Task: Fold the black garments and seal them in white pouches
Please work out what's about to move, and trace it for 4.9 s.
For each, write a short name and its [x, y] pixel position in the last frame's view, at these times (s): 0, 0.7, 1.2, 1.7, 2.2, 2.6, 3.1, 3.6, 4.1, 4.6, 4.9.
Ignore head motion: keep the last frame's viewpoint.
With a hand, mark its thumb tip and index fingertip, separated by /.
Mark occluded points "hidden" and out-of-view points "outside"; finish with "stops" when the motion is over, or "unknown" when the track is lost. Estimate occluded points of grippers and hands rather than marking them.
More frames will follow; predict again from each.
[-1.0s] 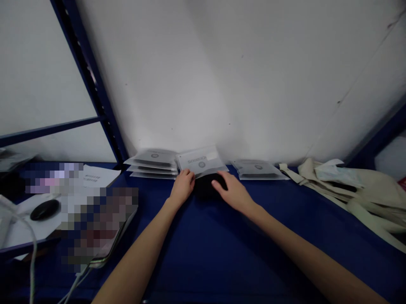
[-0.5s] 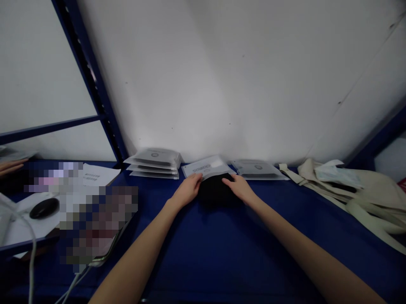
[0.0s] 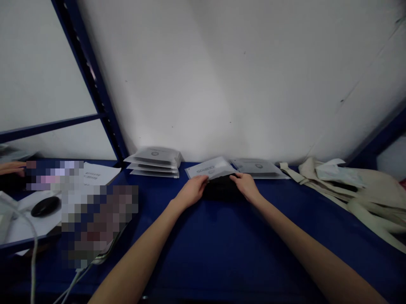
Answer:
black garment: [221, 188] [227, 189] [227, 186] [222, 186] [224, 190] [214, 186] [205, 181] [212, 183] [217, 189] stops
left hand: [206, 184]/[210, 182] [205, 185]/[208, 187] [206, 187]/[214, 185] [206, 187]/[214, 182] [201, 190]/[206, 183] [229, 213]/[234, 204] [218, 195]/[219, 187] [219, 196]/[222, 187] [219, 197]/[220, 184] [222, 205]/[219, 187] [222, 206]/[209, 187]
right hand: [230, 176]/[226, 176] [219, 202]/[208, 189] [217, 188]/[207, 181] [214, 191]/[210, 179] [248, 187]/[237, 175] [235, 183]/[232, 185] [226, 192]/[226, 195] [231, 186]/[227, 181] [220, 183]/[210, 182] [223, 180]/[214, 178] [222, 182]/[213, 181]

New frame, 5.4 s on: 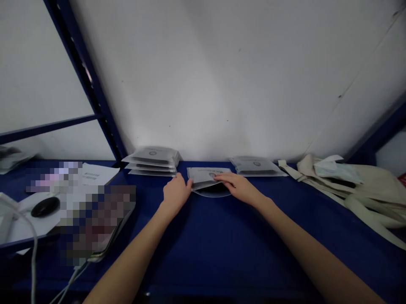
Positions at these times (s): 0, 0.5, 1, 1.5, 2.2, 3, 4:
translucent white pouch: [209, 178] [210, 177] [215, 177] [218, 178] [219, 177] [209, 172] [258, 158]
black garment: [212, 188] [212, 187] [214, 187] [226, 184] [229, 183] hidden hidden
left hand: [191, 179]/[184, 182] [197, 183]/[193, 192] [205, 185]/[201, 192] [207, 183]/[201, 191] [208, 187]/[201, 190] [185, 176]/[178, 178] [199, 183]/[199, 188]
right hand: [223, 181]/[212, 180] [215, 189]/[211, 177] [210, 187]/[209, 182] [206, 185]/[201, 194] [207, 186]/[210, 191] [235, 172]/[239, 177] [263, 168]/[258, 167]

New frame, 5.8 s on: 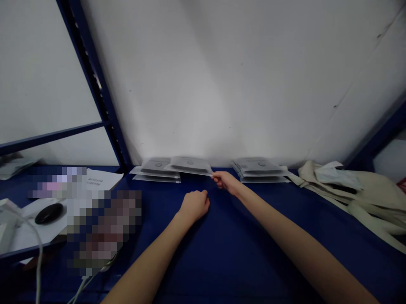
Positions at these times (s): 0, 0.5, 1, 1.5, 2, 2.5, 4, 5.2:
translucent white pouch: [190, 165] [209, 171] [209, 170] [211, 170] [214, 171] [214, 171] [218, 173] [215, 175]
black garment: hidden hidden hidden hidden [214, 177] [212, 180] [212, 183] [222, 216]
left hand: [207, 198]/[205, 200] [216, 196]/[215, 201] [233, 178]/[238, 182] [208, 178]/[209, 181] [196, 177]/[193, 180] [206, 187]/[204, 180] [203, 187]/[204, 182] [199, 183]/[199, 182]
right hand: [213, 175]/[213, 179] [229, 179]/[233, 183] [230, 179]/[236, 183] [231, 177]/[237, 180] [233, 176]/[233, 181] [219, 188]/[214, 182] [219, 189]/[215, 178] [245, 216]/[236, 211]

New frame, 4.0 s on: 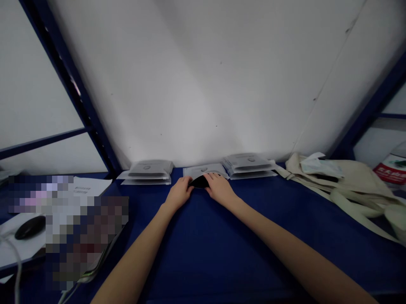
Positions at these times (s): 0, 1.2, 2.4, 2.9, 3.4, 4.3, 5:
black garment: [200, 182] [208, 214] [205, 209] [201, 212] [216, 200] [216, 198] [209, 232]
left hand: [192, 187]/[193, 181] [187, 182]/[188, 182] [172, 170]/[169, 164] [186, 187]/[188, 181] [181, 180]/[181, 181] [178, 170]/[176, 178] [185, 194]/[181, 193]
right hand: [207, 187]/[203, 176] [230, 212]/[221, 208] [212, 177]/[214, 185] [207, 203]/[201, 195] [254, 178]/[255, 183] [232, 189]/[234, 193] [248, 204]/[246, 200]

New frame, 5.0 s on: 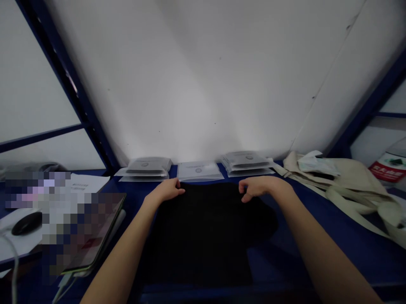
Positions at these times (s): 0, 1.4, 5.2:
black garment: [206, 228] [211, 219] [213, 240]
left hand: [183, 191]/[179, 189] [189, 223]/[180, 194] unknown
right hand: [244, 200]/[243, 196] [235, 215]/[239, 215] [271, 273]/[254, 242]

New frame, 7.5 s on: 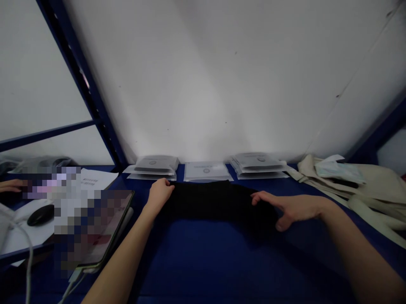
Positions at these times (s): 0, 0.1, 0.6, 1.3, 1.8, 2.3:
left hand: [172, 187]/[170, 187] [171, 187]/[170, 187] [171, 187]/[169, 188] [172, 186]/[166, 188] [180, 188]/[169, 183] [180, 197]/[178, 181]
right hand: [282, 230]/[254, 207] [279, 234]/[253, 207] [262, 196]/[273, 200] [265, 194]/[265, 192] [267, 179]/[265, 187] [258, 168]/[259, 175]

